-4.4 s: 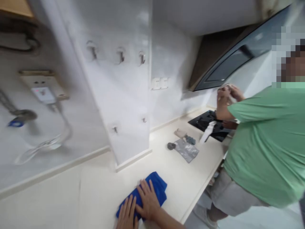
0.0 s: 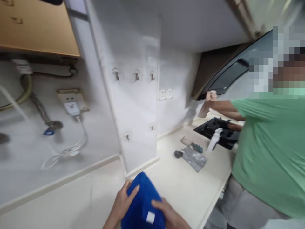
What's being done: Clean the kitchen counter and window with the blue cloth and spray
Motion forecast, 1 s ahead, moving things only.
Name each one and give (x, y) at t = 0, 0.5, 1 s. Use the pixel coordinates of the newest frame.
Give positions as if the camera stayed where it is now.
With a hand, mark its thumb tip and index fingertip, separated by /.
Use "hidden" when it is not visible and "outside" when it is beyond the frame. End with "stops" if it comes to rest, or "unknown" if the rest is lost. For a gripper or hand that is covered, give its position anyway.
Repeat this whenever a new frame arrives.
blue cloth: (143, 202) (165, 183) (158, 167)
left hand: (136, 187)/(136, 184) (129, 191)/(127, 178) (122, 200)/(118, 193)
right hand: (152, 205)/(144, 204) (167, 175)/(164, 177) (151, 169)/(151, 163)

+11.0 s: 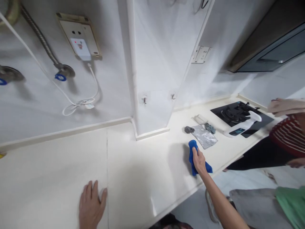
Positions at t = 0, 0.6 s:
blue cloth: (138, 158) (147, 151)

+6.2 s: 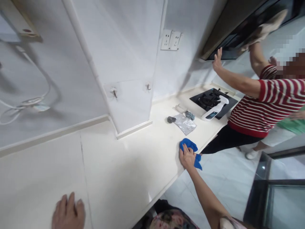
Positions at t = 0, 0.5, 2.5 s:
blue cloth: (190, 151) (142, 176) (90, 199)
right hand: (182, 150)/(183, 145) (130, 195)/(126, 181) (87, 197)/(87, 193)

